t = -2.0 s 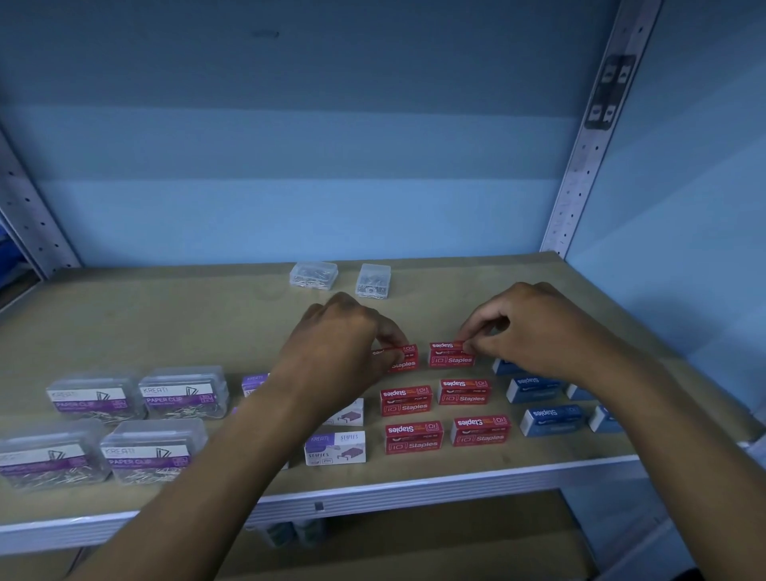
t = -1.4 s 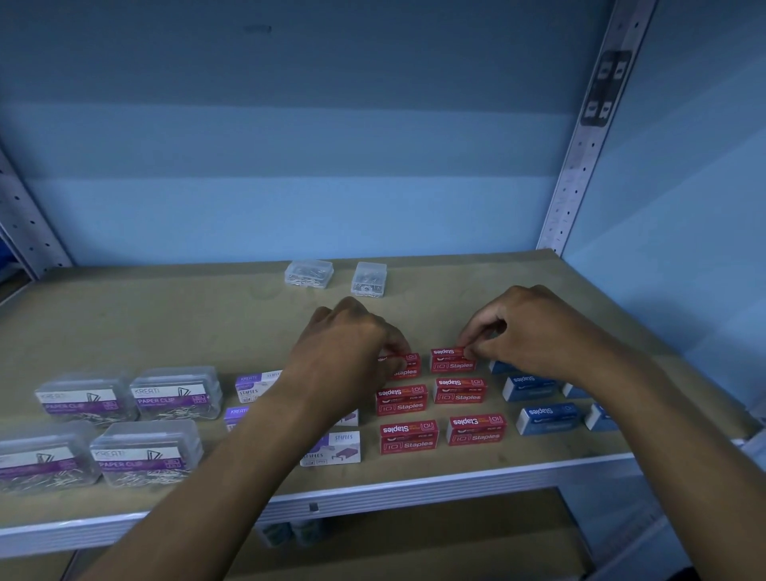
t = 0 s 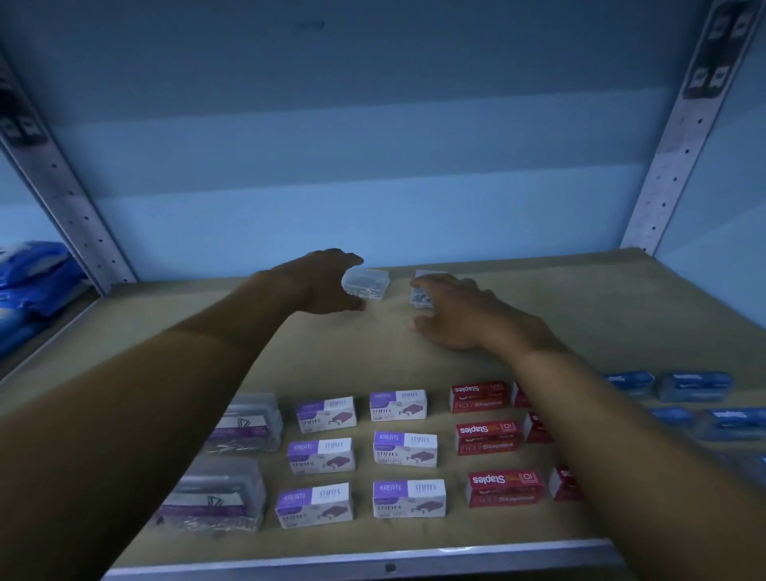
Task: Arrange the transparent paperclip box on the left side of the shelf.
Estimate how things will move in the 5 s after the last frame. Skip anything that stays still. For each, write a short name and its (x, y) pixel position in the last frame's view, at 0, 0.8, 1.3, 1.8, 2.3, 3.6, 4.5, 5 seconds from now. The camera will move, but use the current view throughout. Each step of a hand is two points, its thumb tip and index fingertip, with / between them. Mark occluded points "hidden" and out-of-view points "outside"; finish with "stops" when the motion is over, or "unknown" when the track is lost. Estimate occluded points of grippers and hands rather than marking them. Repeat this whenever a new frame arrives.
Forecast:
clear paperclip box: (365, 283) (375, 308) (360, 349) (354, 354) (358, 355) (324, 354) (192, 360) (197, 373)
clear paperclip box: (426, 289) (418, 329) (427, 337) (420, 329) (425, 329) (436, 336) (280, 349) (266, 368)
left hand: (364, 303)/(360, 270) (375, 329)/(367, 300) (355, 338)/(356, 333) (356, 364)/(354, 331) (356, 372)/(351, 345) (312, 353)/(317, 331) (167, 358)/(177, 331) (163, 369)/(176, 345)
right hand: (411, 316)/(412, 277) (444, 324)/(415, 315) (446, 347)/(405, 323) (424, 311)/(419, 323) (429, 343)/(426, 309) (439, 341)/(428, 312) (289, 351)/(284, 321) (270, 372)/(264, 341)

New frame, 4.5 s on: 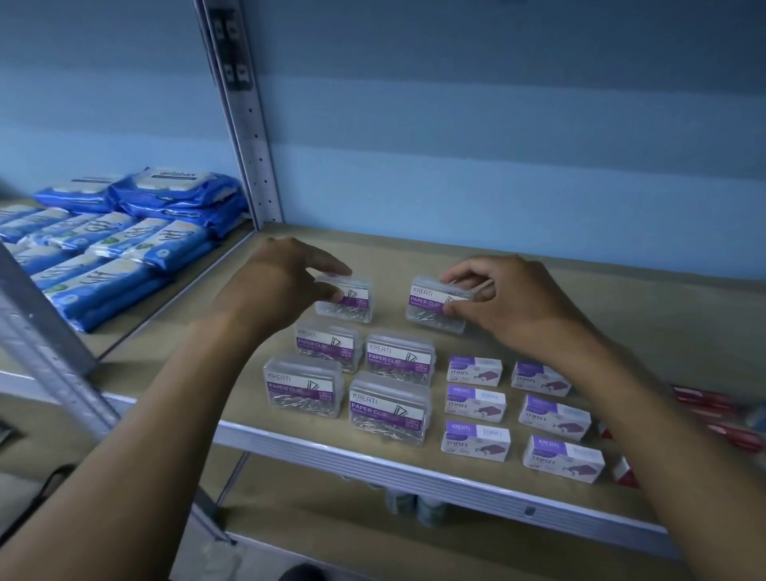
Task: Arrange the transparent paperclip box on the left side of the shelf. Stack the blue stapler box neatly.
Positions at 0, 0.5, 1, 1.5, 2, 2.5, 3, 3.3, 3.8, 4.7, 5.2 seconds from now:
clear paperclip box: (437, 304) (418, 318) (410, 321) stops
left hand: (341, 291)/(349, 269) (334, 299)/(344, 281) (336, 305)/(345, 273) (505, 322)/(501, 299) outside outside outside outside outside outside outside
right hand: (445, 308)/(442, 281) (423, 322)/(419, 294) (424, 318)/(423, 291) (576, 325)/(567, 302) outside outside outside outside outside outside outside

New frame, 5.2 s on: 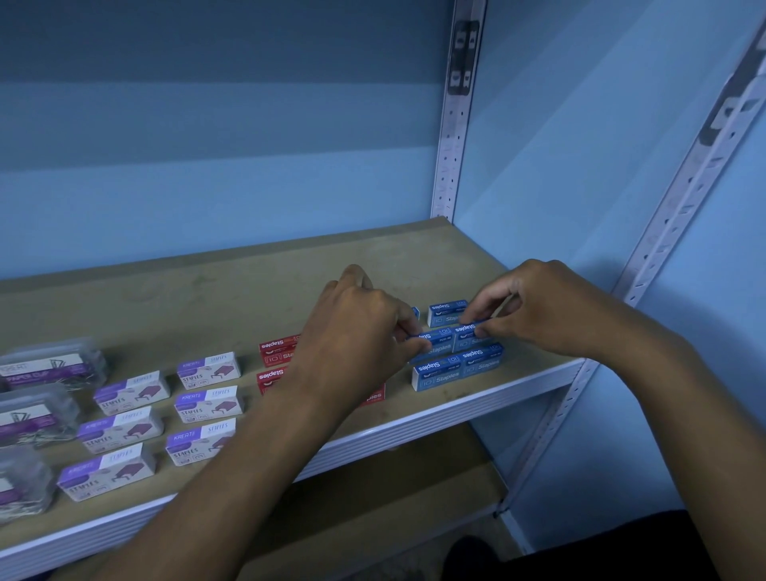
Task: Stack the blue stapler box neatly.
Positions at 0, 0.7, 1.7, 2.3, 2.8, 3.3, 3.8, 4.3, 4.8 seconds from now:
blue staples box: (415, 313) (415, 313) (415, 313) (406, 317) (426, 319) (432, 334) (434, 343) stops
blue staples box: (446, 313) (446, 313) (446, 313) (449, 312) (463, 311) (467, 326) (467, 335) stops
left hand: (437, 335)/(426, 320) (440, 352)/(431, 343) (401, 313)/(388, 291) (402, 305)/(390, 298) (423, 308)/(413, 298) (430, 326)/(421, 314) (431, 337)/(423, 329) (452, 366)/(422, 337) (449, 363)/(421, 335)
right hand: (476, 333)/(463, 323) (475, 340)/(461, 339) (457, 307)/(438, 288) (457, 310)/(442, 303) (467, 309)/(453, 301) (470, 326)/(456, 318) (473, 330)/(454, 330) (476, 326)/(452, 334) (468, 378)/(446, 340)

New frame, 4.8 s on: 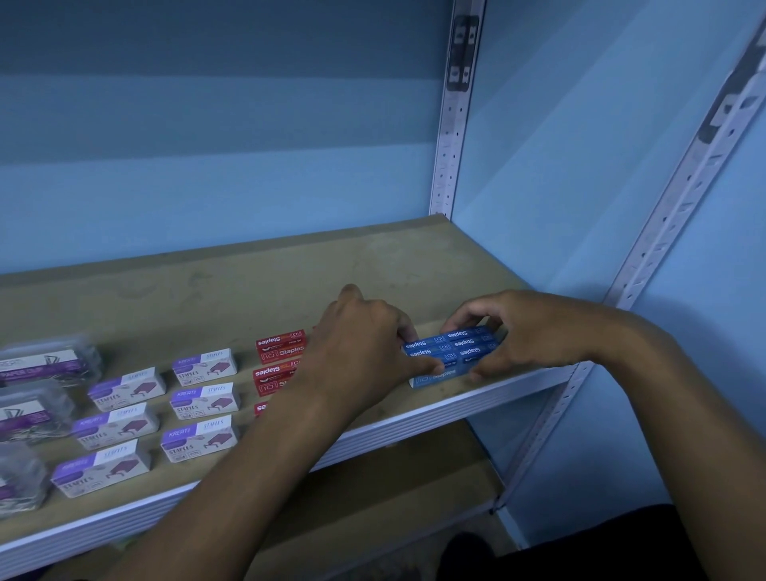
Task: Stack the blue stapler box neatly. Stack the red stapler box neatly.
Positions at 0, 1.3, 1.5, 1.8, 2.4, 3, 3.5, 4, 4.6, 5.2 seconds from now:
red staples box: hidden (313, 339) (313, 339) (313, 339) (313, 339) (313, 339) (313, 339) (313, 339) (327, 335) (330, 336)
red staples box: (274, 377) (271, 379) (274, 377) (274, 368) (281, 387) (287, 395) (293, 393) stops
red staples box: hidden (336, 359) (337, 358) (343, 352) (347, 371) (346, 379) stops
red staples box: (261, 410) (261, 410) (261, 410) (261, 410) (261, 410) (261, 410) (277, 419) (290, 414) (296, 410) (296, 410)
blue staples box: (433, 374) (391, 388) stops
left hand: (445, 361)/(418, 332) (285, 363)/(281, 340) (286, 369)/(284, 349) (283, 358)/(280, 339) (288, 379)/(288, 357) (293, 390)/(291, 371) (303, 404)/(304, 369) (310, 401)/(311, 362) (276, 334)/(272, 316) (280, 329)/(285, 315)
right hand: (465, 376)/(443, 337) (341, 346)/(328, 331) (340, 355)/(328, 341) (349, 344)/(335, 337) (354, 365)/(340, 357) (341, 363)/(333, 360) (340, 399)/(329, 370) (336, 401)/(325, 374) (337, 329)/(323, 316) (335, 331)/(324, 322)

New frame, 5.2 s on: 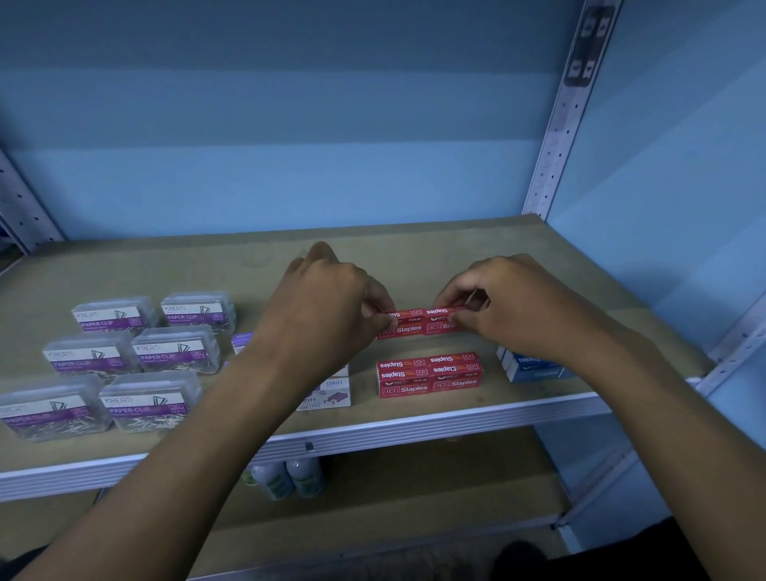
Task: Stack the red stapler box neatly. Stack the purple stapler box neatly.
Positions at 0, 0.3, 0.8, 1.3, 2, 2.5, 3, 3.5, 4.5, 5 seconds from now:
red staples box: (401, 323) (401, 336) (406, 349) (408, 354) (407, 354) (407, 354) hidden hidden hidden hidden
red staples box: (444, 320) (445, 331) (447, 346) (446, 352) (443, 352) hidden hidden hidden hidden hidden
purple and white staples box: (238, 373) (238, 373) (238, 373) (238, 373) (238, 373) (238, 373) (233, 375) (237, 371) (247, 384) (246, 388)
purple and white staples box: (333, 364) (333, 364) (333, 364) (333, 364) (333, 364) (333, 364) (329, 363) (329, 361) (326, 371) (324, 377)
left hand: (398, 307)/(399, 295) (398, 323)/(395, 312) (400, 336)/(400, 326) (406, 344)/(405, 335) (393, 354)/(383, 322) (282, 347)/(281, 323) (263, 367)/(263, 339) (258, 355)/(262, 334) (252, 376)/(257, 359) (266, 405)/(272, 362)
right hand: (442, 316)/(432, 306) (444, 323)/(434, 319) (441, 344)/(430, 334) (439, 344)/(429, 339) (422, 359)/(411, 322) (350, 332)/(343, 312) (304, 353)/(297, 339) (312, 347)/(297, 346) (304, 364)/(293, 362) (300, 407)/(299, 377)

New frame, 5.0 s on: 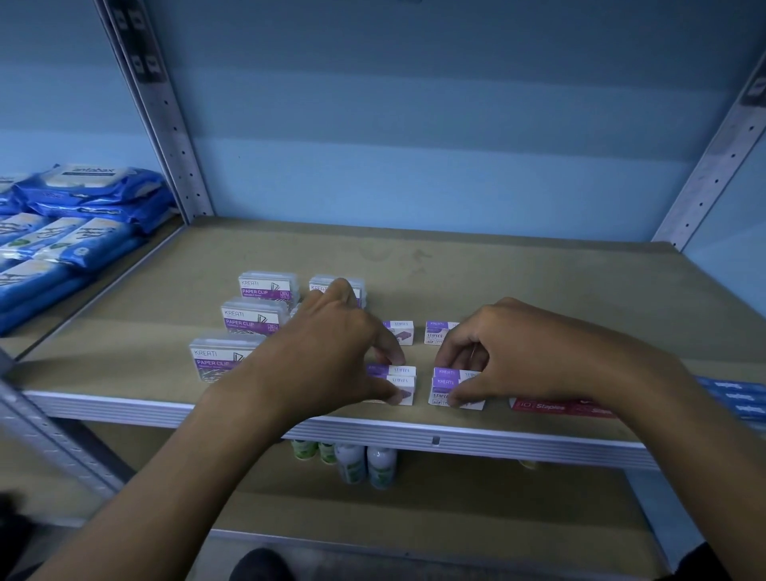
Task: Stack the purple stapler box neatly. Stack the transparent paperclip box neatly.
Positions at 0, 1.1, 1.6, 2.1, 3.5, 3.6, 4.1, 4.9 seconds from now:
purple and white staples box: (393, 373) (402, 370) stops
purple and white staples box: (396, 332) (392, 332) (396, 332) (409, 335) (409, 360) stops
purple and white staples box: (440, 332) (447, 333) (447, 332) (453, 337) (452, 363) stops
left hand: (414, 392)/(414, 353) (401, 326)/(399, 306) (401, 316)/(404, 303) (418, 321)/(419, 304) (429, 386)/(419, 344) (426, 389)/(417, 345) (282, 310)/(295, 279) (240, 306)/(263, 290)
right hand: (442, 401)/(436, 372) (447, 328)/(434, 304) (451, 322)/(438, 323) (457, 328)/(446, 325) (438, 402)/(434, 372) (433, 407)/(429, 368) (362, 325)/(355, 298) (336, 321)/(323, 306)

